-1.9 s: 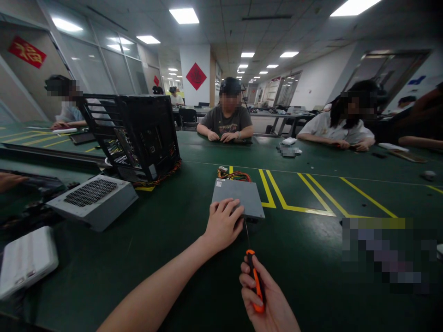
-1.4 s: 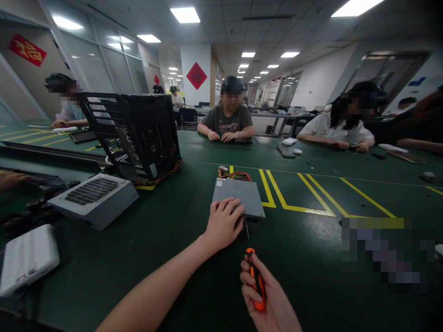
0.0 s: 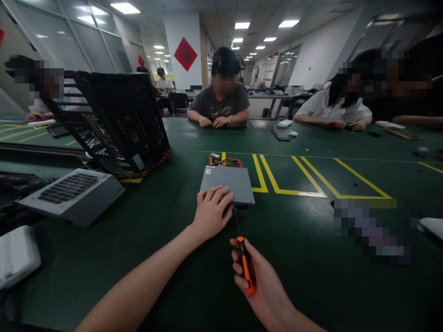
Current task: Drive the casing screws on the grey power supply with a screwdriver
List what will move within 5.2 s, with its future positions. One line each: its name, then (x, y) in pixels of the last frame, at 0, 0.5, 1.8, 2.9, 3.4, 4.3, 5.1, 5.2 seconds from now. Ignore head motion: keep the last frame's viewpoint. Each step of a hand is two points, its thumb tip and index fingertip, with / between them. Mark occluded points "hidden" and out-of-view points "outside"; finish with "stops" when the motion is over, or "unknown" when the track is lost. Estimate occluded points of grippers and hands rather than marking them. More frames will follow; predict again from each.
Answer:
orange and black screwdriver: (242, 251) (242, 251) (242, 251) (248, 255) (267, 271) (242, 252) (242, 251) (245, 250)
left hand: (231, 207)/(234, 196) (231, 206)/(234, 196) (230, 207)/(234, 197) (230, 206)/(235, 196) (234, 232)/(231, 234) (227, 206)/(231, 193) stops
right hand: (243, 241)/(234, 245) (243, 241)/(233, 244) (243, 245)/(238, 245) (250, 249)/(241, 248) (269, 265)/(259, 263) (243, 244)/(235, 244) (240, 258)/(246, 243) (242, 262)/(250, 243)

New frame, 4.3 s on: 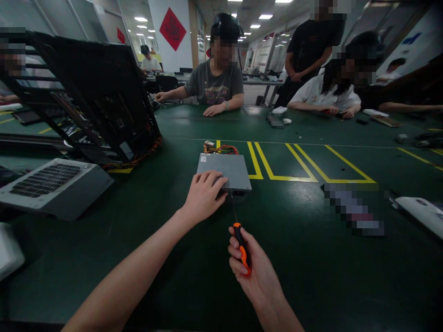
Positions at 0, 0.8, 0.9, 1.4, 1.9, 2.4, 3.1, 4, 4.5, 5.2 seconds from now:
orange and black screwdriver: (239, 236) (240, 235) (243, 234) (242, 233) (240, 228) (243, 229) (239, 233) (230, 235) (235, 235) (234, 235)
right hand: (241, 229)/(232, 229) (238, 241)/(243, 228) (240, 245)/(248, 227) (237, 252)/(231, 243) (242, 264)/(225, 248) (249, 268)/(235, 254) (246, 276)/(235, 254) (231, 275)/(226, 255) (233, 278)/(232, 255) (236, 276)/(230, 253)

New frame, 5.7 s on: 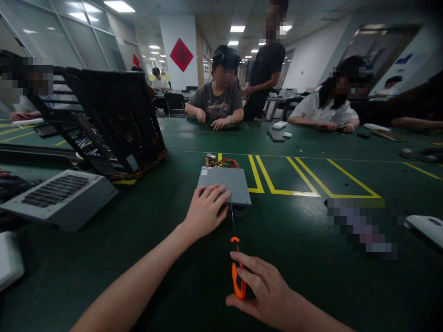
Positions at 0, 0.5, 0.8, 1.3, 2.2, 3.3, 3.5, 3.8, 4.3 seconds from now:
right hand: (235, 302)/(234, 272) (235, 300)/(233, 275) (236, 298)/(226, 272) (235, 297)/(228, 273) (235, 302)/(225, 271) (237, 298)/(232, 271) (237, 298)/(228, 272) (236, 298)/(236, 272) (242, 281)/(240, 272)

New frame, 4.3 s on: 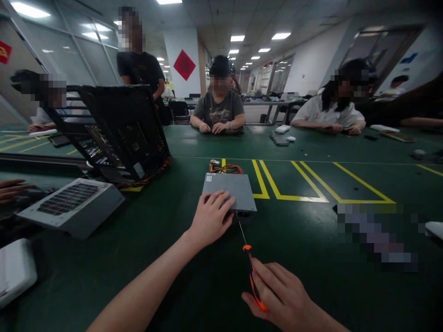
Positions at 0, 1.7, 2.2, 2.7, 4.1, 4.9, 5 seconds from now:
orange and black screwdriver: (251, 260) (242, 261) stops
right hand: (250, 293)/(248, 283) (251, 309)/(239, 283) unknown

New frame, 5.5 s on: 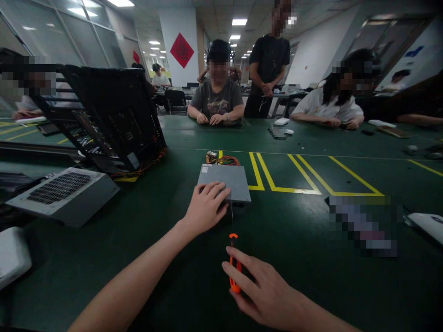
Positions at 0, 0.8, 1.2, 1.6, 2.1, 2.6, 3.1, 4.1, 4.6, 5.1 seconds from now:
orange and black screwdriver: (234, 248) (231, 248) (233, 249) (235, 248) (235, 249) (234, 248) (236, 249) (234, 258) (234, 254) (235, 252)
right hand: (238, 292)/(226, 266) (233, 290)/(224, 267) (233, 291)/(226, 268) (234, 295)/(232, 265) (233, 296)/(232, 267) (233, 299)/(228, 266) (231, 301)/(228, 270) (234, 305)/(227, 275) (232, 291)/(224, 267) (230, 256)/(230, 252)

